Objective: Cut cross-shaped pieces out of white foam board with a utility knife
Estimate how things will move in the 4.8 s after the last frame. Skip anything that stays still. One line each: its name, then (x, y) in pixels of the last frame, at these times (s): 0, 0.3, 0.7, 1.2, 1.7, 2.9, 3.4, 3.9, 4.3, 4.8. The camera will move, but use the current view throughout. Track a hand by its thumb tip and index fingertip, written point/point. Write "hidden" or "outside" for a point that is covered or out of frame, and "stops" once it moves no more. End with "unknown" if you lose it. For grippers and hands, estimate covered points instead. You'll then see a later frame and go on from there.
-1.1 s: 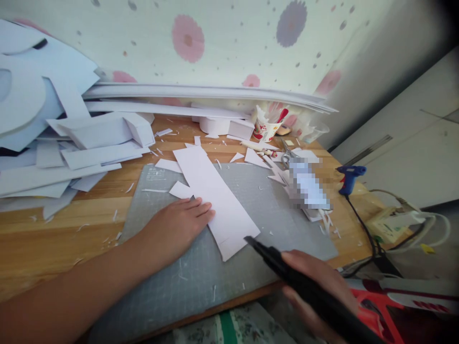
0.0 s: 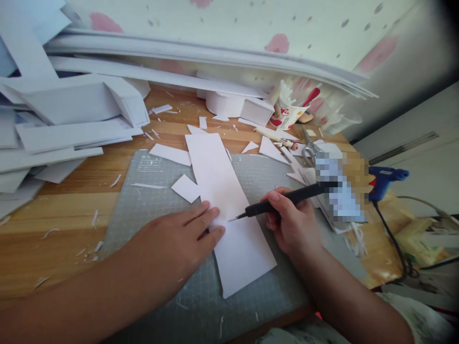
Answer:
black utility knife: (287, 199) (285, 199) (285, 199) (292, 196) (306, 191) (288, 198) (286, 199) (290, 198) (310, 193) (346, 203)
left hand: (193, 237)/(219, 230) (193, 239)/(219, 231) (190, 241)/(220, 233) (189, 236)/(218, 231) (185, 236)/(218, 231) (192, 237)/(219, 231) (193, 236)/(219, 233) (185, 236)/(218, 232) (184, 234)/(218, 231) (201, 228)/(218, 223)
right hand: (265, 192)/(267, 203) (264, 191)/(266, 203) (261, 192)/(264, 204) (267, 190)/(271, 202) (277, 186)/(282, 196) (264, 192)/(267, 204) (262, 192)/(266, 205) (265, 192)/(268, 204) (282, 187)/(286, 196) (303, 204)/(309, 204)

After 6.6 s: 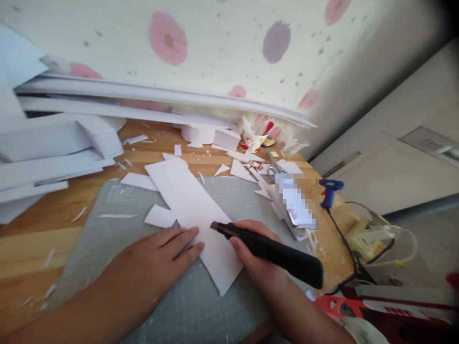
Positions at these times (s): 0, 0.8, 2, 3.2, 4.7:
black utility knife: (267, 249) (264, 261) (296, 323) hidden hidden
long white foam board piece with tabs: (195, 218) (195, 218) (195, 218) (199, 217) (174, 184)
left hand: (167, 255)/(201, 247) (181, 257)/(200, 248) (176, 253)/(198, 249) (168, 240)/(193, 231) (141, 232)/(157, 214)
right hand: (230, 240)/(231, 228) (227, 246)/(226, 236) (251, 288)/(246, 278) unknown

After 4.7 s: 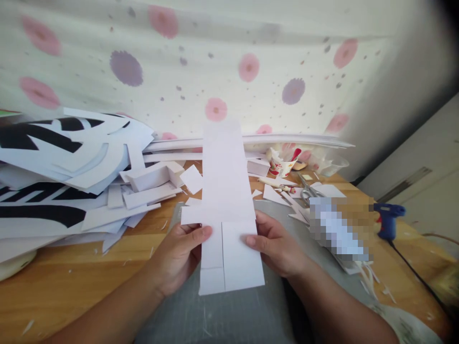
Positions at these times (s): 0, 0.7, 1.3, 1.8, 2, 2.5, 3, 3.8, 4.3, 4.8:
black utility knife: hidden hidden (286, 287) (264, 250) (247, 247) (235, 249) (239, 251) (245, 241) (242, 244) (256, 235)
long white foam board piece with tabs: (228, 203) (222, 189) (207, 184) (211, 184) (215, 186) (233, 202) (239, 209) (233, 207) (240, 213) (217, 181)
L-shaped white foam offcut: (242, 258) (238, 261) (228, 249) stops
left hand: (218, 229)/(221, 221) (206, 226)/(212, 230) (204, 219)/(206, 216) (199, 230)/(201, 230) (201, 233)/(204, 242) (217, 246)/(218, 245) (223, 255)/(227, 253) (220, 241)/(221, 253) (222, 250)/(229, 245) (215, 232)/(213, 217)
right hand: (245, 241)/(234, 221) (248, 236)/(246, 243) (277, 256)/(277, 233) (273, 260)/(255, 256) (231, 270)/(225, 246) (232, 253)/(224, 248) (225, 250)/(219, 236) (230, 259)/(228, 248) (223, 254)/(215, 240) (256, 212)/(248, 214)

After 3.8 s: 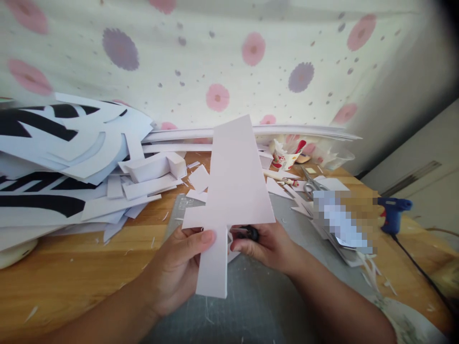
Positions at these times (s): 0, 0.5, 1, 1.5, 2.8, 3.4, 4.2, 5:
black utility knife: (247, 232) (244, 236) (259, 227) (262, 225) (262, 228) (263, 229) (260, 228) (237, 227)
long white foam board piece with tabs: (235, 198) (241, 204) (216, 171) (244, 177) (245, 177) (252, 171) (248, 170) (202, 163)
left hand: (222, 233)/(222, 244) (224, 242)/(231, 236) (217, 223)/(214, 208) (213, 212)/(206, 215) (210, 213)/(205, 214) (208, 208)/(200, 216) (202, 221)/(229, 223) (203, 217)/(196, 189)
right hand: (232, 250)/(229, 239) (224, 245)/(217, 231) (259, 203)/(250, 205) (249, 202)/(254, 203) (250, 205)/(254, 206) (248, 210)/(251, 208) (259, 195)/(261, 199) (232, 246)/(224, 217)

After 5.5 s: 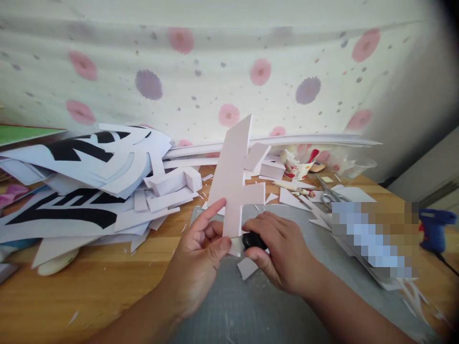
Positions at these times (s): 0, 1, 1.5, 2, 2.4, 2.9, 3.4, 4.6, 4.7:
black utility knife: (252, 241) (260, 241) (260, 246) (265, 237) (266, 241) (271, 233) (269, 231) (275, 236) (275, 236)
long white foam board piece with tabs: (232, 182) (239, 186) (240, 188) (243, 190) (246, 194) (247, 193) (244, 193) (249, 195) (248, 194)
left hand: (231, 236)/(223, 202) (234, 248)/(233, 220) (239, 249)/(236, 222) (237, 250)/(236, 222) (241, 253)/(240, 226) (243, 254)/(241, 225) (242, 250)/(239, 224) (243, 261)/(242, 231) (243, 259)/(242, 230)
right hand: (248, 255)/(241, 236) (255, 255)/(252, 235) (252, 265)/(249, 241) (257, 252)/(253, 232) (260, 257)/(252, 234) (264, 245)/(255, 227) (263, 242)/(255, 225) (270, 246)/(258, 228) (268, 244)/(258, 226)

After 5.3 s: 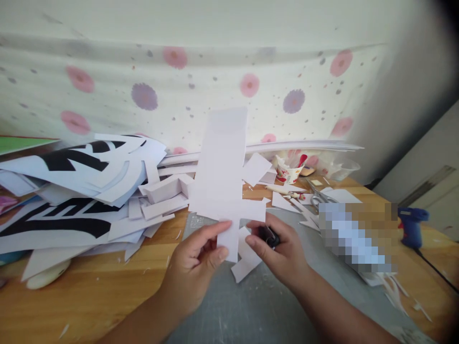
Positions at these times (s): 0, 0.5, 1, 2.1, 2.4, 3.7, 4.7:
black utility knife: (268, 235) (271, 233) (262, 239) (274, 234) (264, 252) (288, 274) (309, 257)
long white foam board piece with tabs: (221, 182) (232, 169) (230, 184) (233, 188) (206, 179) (240, 260) (232, 252)
left hand: (228, 247)/(230, 226) (214, 234)/(225, 219) (221, 236)/(211, 204) (219, 228)/(215, 230) (196, 208)/(194, 215) (196, 209)/(197, 210) (236, 308)/(247, 271)
right hand: (244, 238)/(247, 232) (256, 218)/(259, 216) (240, 236)/(246, 238) (260, 217)/(260, 217) (249, 238)/(248, 236) (256, 247)/(260, 245) (313, 240)/(309, 219)

